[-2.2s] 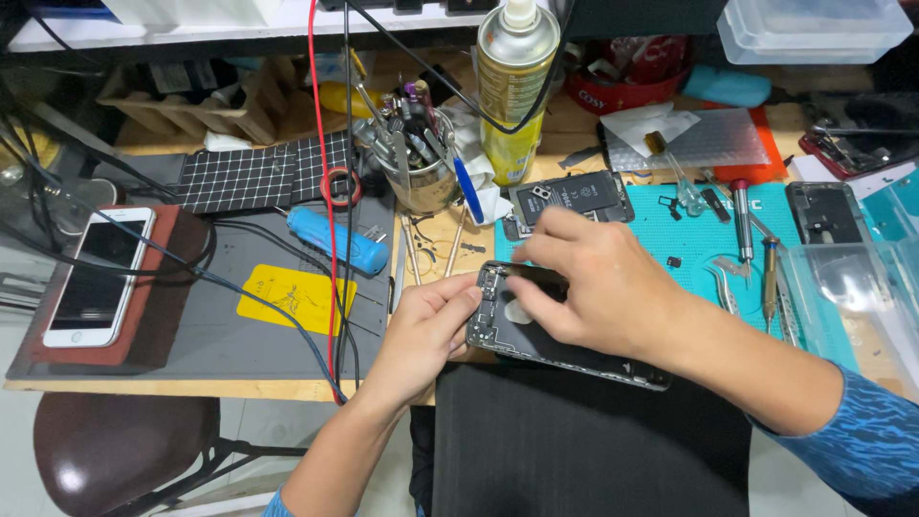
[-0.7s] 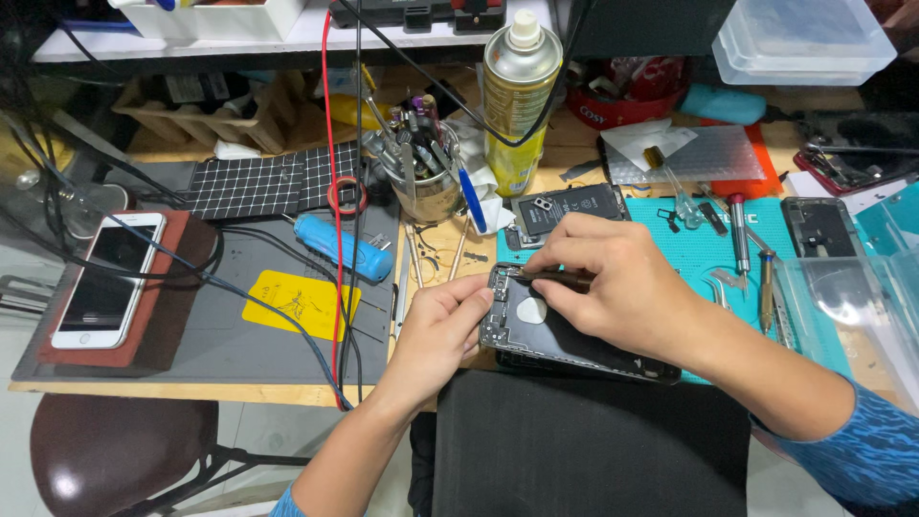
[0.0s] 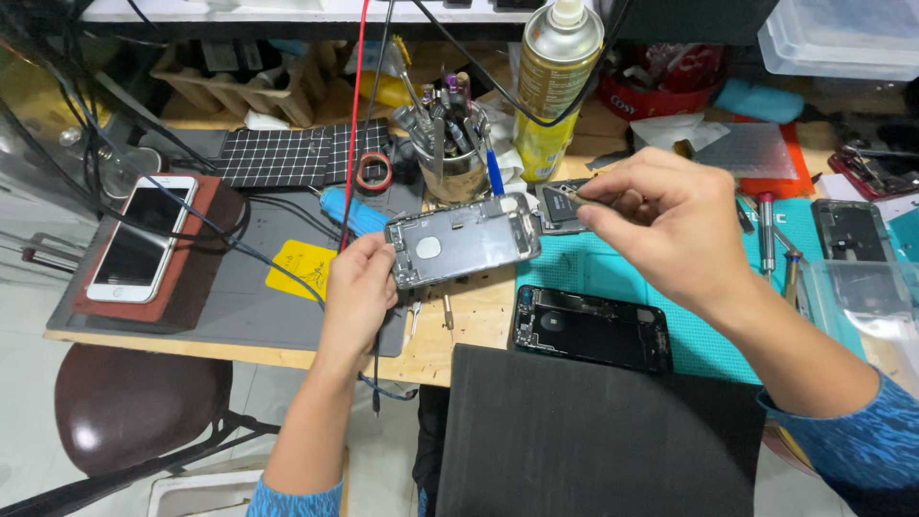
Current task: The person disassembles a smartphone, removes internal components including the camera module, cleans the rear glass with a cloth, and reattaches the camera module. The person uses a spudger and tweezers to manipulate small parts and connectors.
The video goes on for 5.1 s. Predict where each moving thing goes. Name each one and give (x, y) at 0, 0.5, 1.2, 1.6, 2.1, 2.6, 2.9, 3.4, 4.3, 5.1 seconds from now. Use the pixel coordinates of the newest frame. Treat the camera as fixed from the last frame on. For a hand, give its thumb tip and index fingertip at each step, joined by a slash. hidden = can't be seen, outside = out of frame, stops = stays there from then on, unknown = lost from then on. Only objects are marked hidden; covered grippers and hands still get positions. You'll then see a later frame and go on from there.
gray phone housing with round silver patch: (462, 241) (435, 239) stops
brass-handled precision screwdriver: (600, 205) (590, 227) (634, 285) (636, 297) (634, 302) (634, 304) (645, 293) (678, 293) (624, 254) (617, 248)
left hand: (392, 246)/(408, 244) (371, 235)/(361, 216) (559, 285)/(557, 262) (557, 288)/(558, 278) (553, 290)/(555, 282) (552, 290)/(554, 284) (535, 276)/(535, 249) (547, 272)/(548, 272) (548, 253)/(556, 247) (545, 261)/(552, 245)
right hand: (584, 210)/(587, 191) (579, 237)/(578, 220) (613, 292)/(610, 268) (615, 308)/(613, 283) (613, 314)/(611, 288) (611, 316)/(608, 292) (623, 300)/(621, 279) (654, 295)/(656, 273) (579, 276)/(589, 236) (574, 261)/(585, 235)

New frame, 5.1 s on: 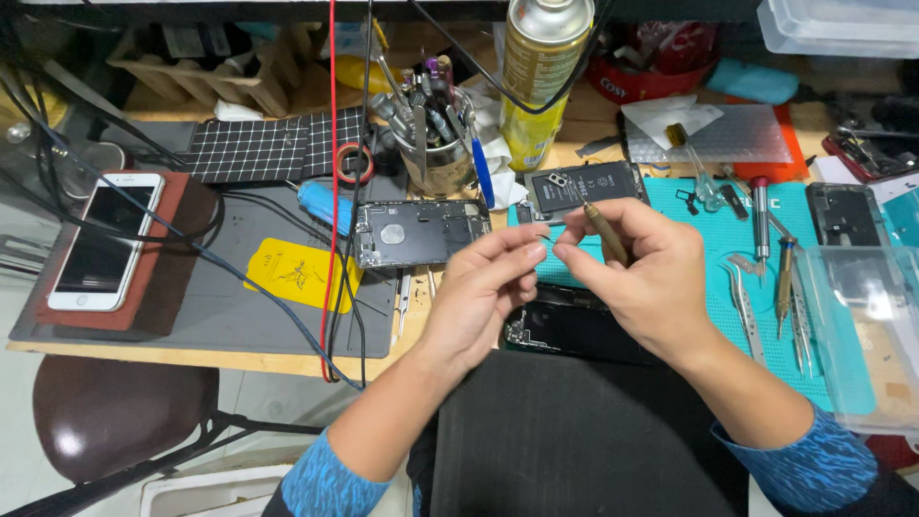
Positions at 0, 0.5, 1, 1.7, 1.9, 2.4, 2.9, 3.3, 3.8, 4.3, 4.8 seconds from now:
brass-handled precision screwdriver: (606, 234) (558, 264) (551, 262) (554, 261) (560, 263) (584, 277) (602, 291) (606, 297) (604, 300) (577, 300) (564, 305)
left hand: (534, 250)/(540, 233) (493, 282)/(500, 254) (509, 284)/(499, 253) (513, 280)/(499, 236) (513, 280)/(499, 237) (491, 254)/(495, 237) (523, 290)/(521, 267) (521, 293)/(520, 280) (518, 292)/(517, 286) (490, 297)/(496, 269) (499, 314)/(496, 266)
right hand: (563, 249)/(574, 222) (541, 285)/(543, 263) (534, 287)/(539, 267) (541, 287)/(541, 264) (547, 285)/(545, 261) (568, 276)/(558, 265) (578, 299)/(576, 284) (577, 307)/(576, 288) (574, 310)/(573, 290) (559, 306)/(559, 291) (546, 309)/(546, 295)

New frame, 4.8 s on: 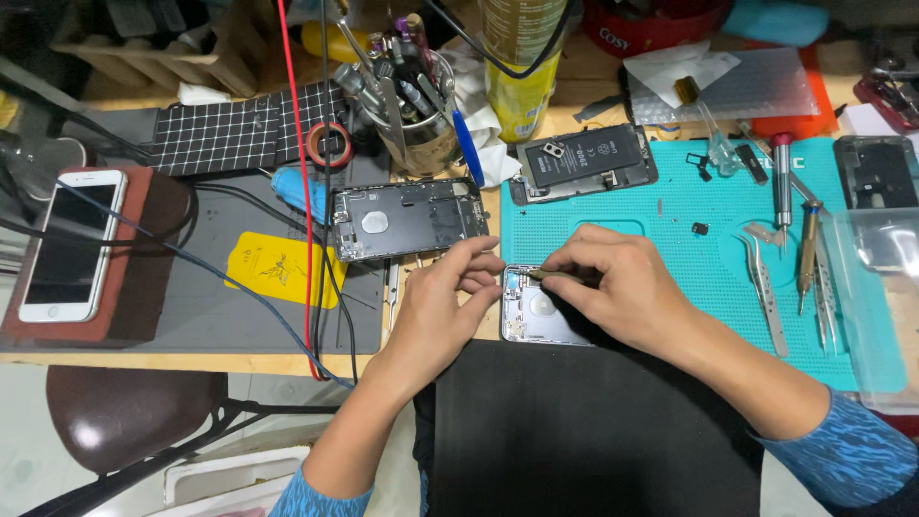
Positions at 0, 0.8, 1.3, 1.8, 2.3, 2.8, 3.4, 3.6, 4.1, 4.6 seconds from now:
right hand: (547, 282)/(547, 267) (547, 281)/(545, 268) (545, 280)/(543, 267) (540, 278)/(538, 263) (537, 278)/(539, 267) (535, 281)/(540, 263) (534, 283)/(539, 259) (532, 280)/(538, 262) stops

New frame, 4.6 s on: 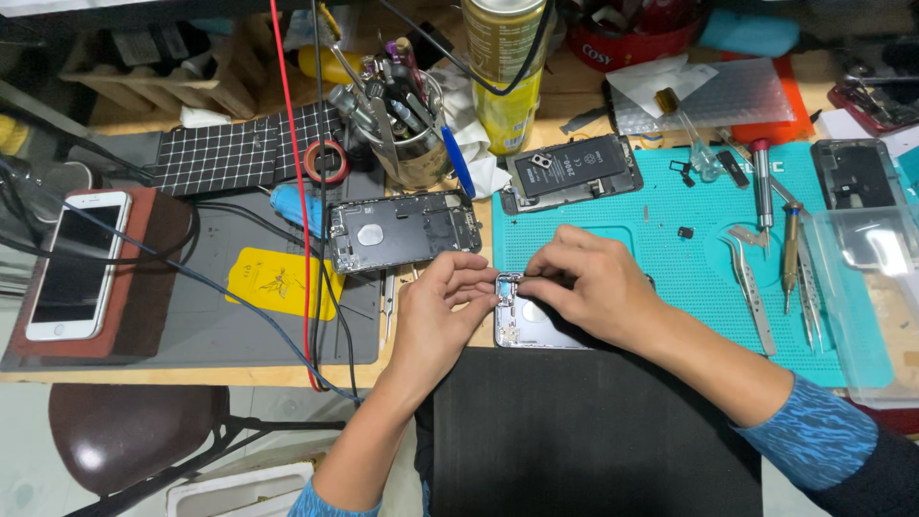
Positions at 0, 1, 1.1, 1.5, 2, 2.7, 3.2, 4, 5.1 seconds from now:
black phone housing: (570, 316) (570, 316) (570, 316) (570, 316) (570, 316) (583, 300) (597, 239) (454, 227) (523, 289)
brass-handled precision screwdriver: (549, 280) (549, 280) (550, 278) (548, 279) (546, 280) (590, 238) (643, 169) (623, 163) (637, 172)
left hand: (494, 296)/(484, 264) (495, 296)/(485, 266) (495, 297)/(485, 265) (494, 296)/(484, 266) (496, 292)/(483, 256) (509, 298)/(495, 274) (469, 225)/(469, 202) (431, 210)/(456, 199) (497, 282)/(524, 266)
right hand: (522, 287)/(532, 273) (523, 287)/(533, 274) (523, 281)/(532, 271) (522, 287)/(531, 268) (528, 294)/(529, 273) (572, 274)/(586, 248) (612, 207)/(606, 203) (609, 179)/(603, 204) (594, 205)/(588, 194)

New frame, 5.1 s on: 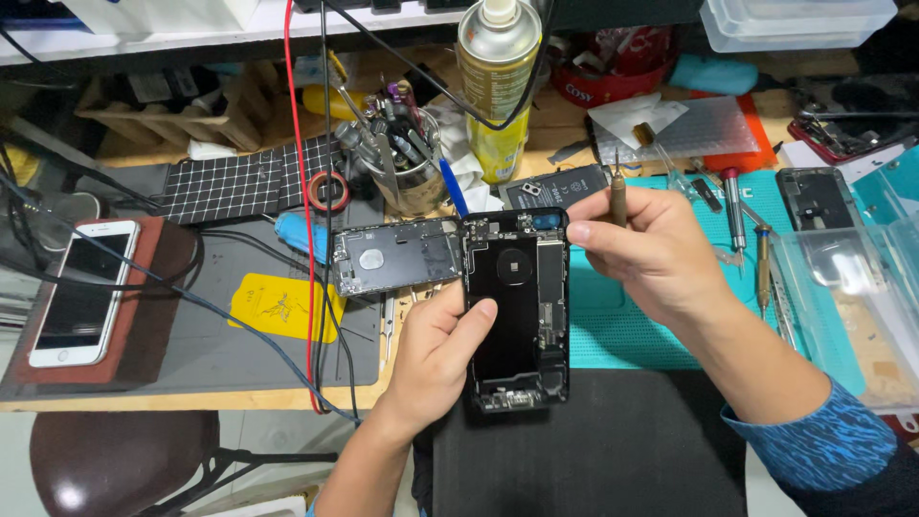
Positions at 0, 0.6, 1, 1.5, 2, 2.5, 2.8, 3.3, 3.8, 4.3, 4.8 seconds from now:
black phone housing: (515, 310) (556, 348) (574, 374) (573, 368) (547, 345) (541, 335) (538, 333) (538, 330) (529, 300) (536, 264) (618, 246)
brass-handled precision screwdriver: (617, 200) (582, 221) (585, 223) (585, 225) (598, 221) (600, 229) (595, 231) (596, 232) (580, 232) (549, 263) (661, 242)
left hand: (491, 305)/(516, 289) (479, 289)/(519, 309) (537, 361)/(565, 353) (562, 385)/(558, 368) (515, 342)/(531, 351) (519, 337)/(517, 356) (510, 330)/(522, 339) (516, 333)/(513, 354) (501, 291)/(525, 285) (495, 279)/(505, 264) (476, 291)/(465, 253)
right hand: (579, 231)/(573, 220) (568, 242)/(554, 238) (572, 249)/(560, 246) (573, 254)/(561, 248) (580, 247)/(572, 236) (573, 254)/(571, 237) (570, 261)/(564, 233) (566, 256)/(563, 238) (551, 251)/(546, 220) (532, 317)/(547, 213) (627, 299)/(655, 166)

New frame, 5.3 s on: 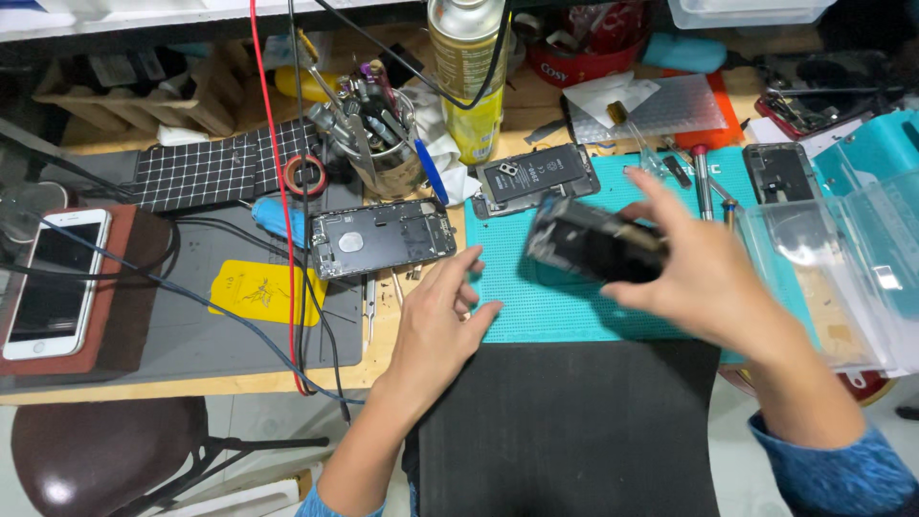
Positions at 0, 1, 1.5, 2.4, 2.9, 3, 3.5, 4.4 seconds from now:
black phone housing: (603, 248) (538, 309) (551, 311) stops
brass-handled precision screwdriver: (639, 234) (564, 280) (692, 265) (699, 289) stops
curved silver tweezers: (663, 265) (663, 265) (688, 255) (715, 243) (507, 276) (499, 276) (491, 283) (492, 286)
left hand: (496, 309)/(478, 248) (491, 316)/(474, 254) (570, 301)/(578, 251) (475, 271)/(482, 245) (470, 289)/(470, 250) (473, 294)/(473, 253) (478, 300)/(480, 256) (477, 302)/(485, 285)
right hand: (611, 298)/(634, 169) (561, 322)/(549, 250) (662, 279)/(684, 246) (692, 236)/(711, 230) (522, 291)/(512, 270) (518, 293)/(507, 271) (525, 299)/(512, 281) (527, 303)/(512, 286)

